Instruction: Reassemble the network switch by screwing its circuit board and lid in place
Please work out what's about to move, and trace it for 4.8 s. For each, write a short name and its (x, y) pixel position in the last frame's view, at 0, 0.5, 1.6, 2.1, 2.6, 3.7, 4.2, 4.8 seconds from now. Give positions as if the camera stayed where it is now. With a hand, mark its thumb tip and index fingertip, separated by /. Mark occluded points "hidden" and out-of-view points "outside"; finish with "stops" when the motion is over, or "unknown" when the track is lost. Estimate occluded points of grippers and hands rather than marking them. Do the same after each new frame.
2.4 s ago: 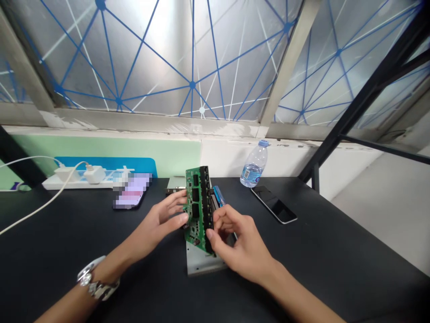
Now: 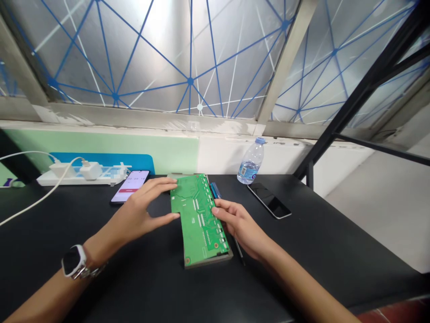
green circuit board: (200, 218) (200, 199) (195, 214) (188, 218) (193, 214) (212, 217) (219, 219) (202, 222)
left hand: (176, 213)/(180, 188) (176, 202)/(175, 206) (181, 202)/(191, 191) (180, 211)/(194, 196) (187, 208)/(194, 191) (209, 257)/(207, 193) (205, 248)/(196, 188) (187, 218)/(193, 191)
right hand: (211, 210)/(205, 211) (224, 196)/(213, 221) (210, 215)/(203, 215) (206, 258)/(192, 204) (200, 253)/(195, 200) (201, 226)/(194, 218) (207, 251)/(197, 221) (199, 222)/(200, 219)

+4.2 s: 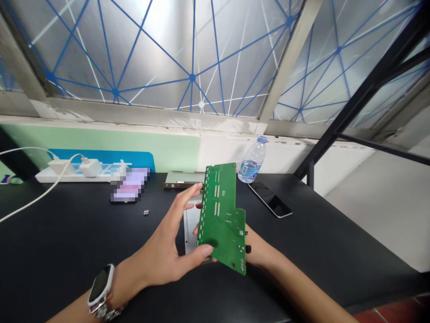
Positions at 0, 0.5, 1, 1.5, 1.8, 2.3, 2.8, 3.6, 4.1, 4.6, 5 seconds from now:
green circuit board: (222, 217) (205, 220) (195, 208) (192, 214) (191, 222) (187, 221) (182, 217) (189, 208) (194, 209) (197, 218) (192, 203)
left hand: (208, 246)/(199, 186) (190, 216)/(196, 190) (185, 193)/(192, 187) (182, 197)/(191, 193) (193, 200)/(198, 191) (190, 202)/(194, 197) (180, 197)/(184, 199) (183, 197)/(186, 194) (179, 195)/(190, 183) (193, 225)/(204, 201) (190, 239)/(188, 178)
right hand: (210, 250)/(200, 219) (202, 220)/(203, 217) (210, 212)/(216, 207) (200, 264)/(199, 196) (186, 287)/(195, 206) (189, 276)/(189, 239) (206, 254)/(212, 249) (210, 245)/(212, 202) (204, 228)/(211, 193) (204, 226)/(195, 205) (202, 231)/(199, 207)

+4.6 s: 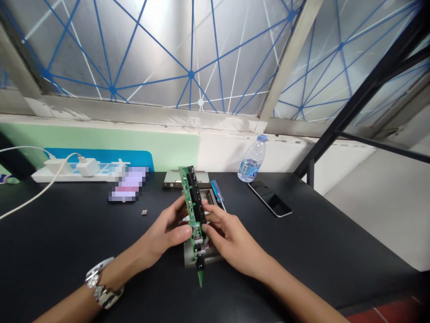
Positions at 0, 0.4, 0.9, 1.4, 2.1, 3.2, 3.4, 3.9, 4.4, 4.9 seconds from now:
green circuit board: (195, 218) (190, 203) (200, 217) (202, 199) (191, 221) (190, 196) (190, 190) (185, 218) (189, 221) (184, 221)
left hand: (191, 226)/(203, 201) (188, 240)/(186, 177) (185, 237)/(198, 189) (187, 213)/(177, 179) (183, 212)/(175, 173) (169, 191)/(170, 180) (161, 180)/(172, 183) (161, 185)/(180, 188) (185, 208)/(189, 195) (194, 207)/(195, 193)
right hand: (203, 226)/(194, 204) (201, 231)/(198, 207) (215, 215)/(212, 211) (220, 214)/(222, 205) (202, 280)/(205, 251) (209, 224)/(229, 233) (207, 220)/(211, 220) (218, 204)/(215, 186) (212, 243)/(210, 188) (203, 268)/(200, 197)

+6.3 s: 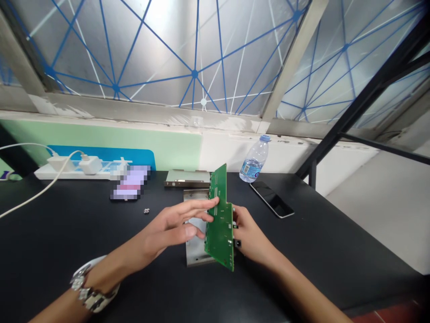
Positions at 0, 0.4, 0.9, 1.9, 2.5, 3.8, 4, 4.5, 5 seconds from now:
green circuit board: (220, 219) (216, 217) (201, 218) (200, 228) (201, 227) (205, 227) stops
left hand: (198, 227)/(216, 203) (183, 192)/(189, 190) (189, 202)/(186, 199) (191, 217)/(191, 218) (189, 224)/(188, 227) (191, 222)/(192, 226) (191, 223)/(193, 227) stops
right hand: (209, 222)/(205, 209) (212, 218)/(207, 207) (216, 214)/(211, 192) (217, 223)/(214, 216) (221, 227)/(217, 224) (226, 238)/(216, 204) (226, 236)/(216, 205) (230, 243)/(218, 202) (223, 225)/(223, 200)

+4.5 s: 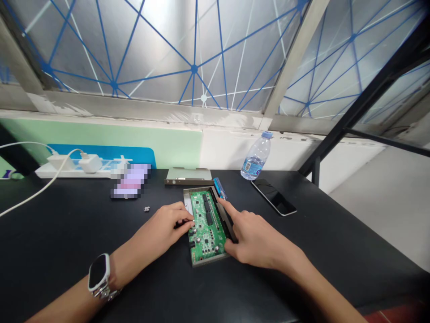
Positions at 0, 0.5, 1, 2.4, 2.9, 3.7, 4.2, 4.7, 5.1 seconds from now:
green circuit board: (207, 226) (208, 226) (205, 226) (195, 229) stops
blue-handled screwdriver: (223, 196) (223, 196) (223, 196) (229, 203) (238, 178) (241, 181) (239, 182) (210, 139) (181, 146)
small silver screw: hidden hidden hidden hidden (188, 197) (188, 191) (187, 191) (184, 188) (184, 193)
left hand: (193, 222)/(196, 226) (194, 223)/(196, 227) (145, 205)/(147, 206) (189, 188)/(188, 191) (185, 187)/(182, 193) (186, 189)/(185, 195) (185, 190)/(184, 195) (184, 187)/(185, 190) (181, 191)/(186, 193)
right hand: (232, 241)/(219, 200) (224, 223)/(224, 198) (223, 222)/(221, 212) (222, 203)/(229, 203) (233, 181)/(233, 186) (235, 182)/(235, 185) (234, 184)/(232, 186) (205, 144)/(204, 153) (181, 155)/(184, 164)

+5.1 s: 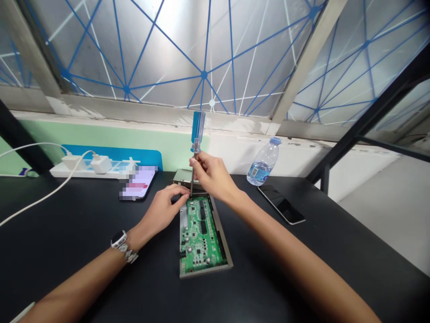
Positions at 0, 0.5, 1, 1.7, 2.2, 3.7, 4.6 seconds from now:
green circuit board: (202, 234) (202, 234) (202, 234) (211, 246) stops
gray metal switch case base: (204, 235) (204, 235) (204, 235) (213, 246) stops
blue-handled screwdriver: (196, 154) (195, 160) (192, 163) (202, 166) stops
left hand: (188, 195)/(193, 198) (185, 195)/(191, 196) (182, 197)/(189, 195) (195, 201)/(198, 197) (206, 192)/(198, 196) (204, 193)/(200, 193) (205, 193)/(203, 190)
right hand: (191, 160)/(193, 169) (192, 167)/(193, 174) (188, 169)/(190, 176) (193, 175)/(201, 181) (194, 175)/(204, 180) (193, 180)/(202, 183) (194, 177)/(195, 178)

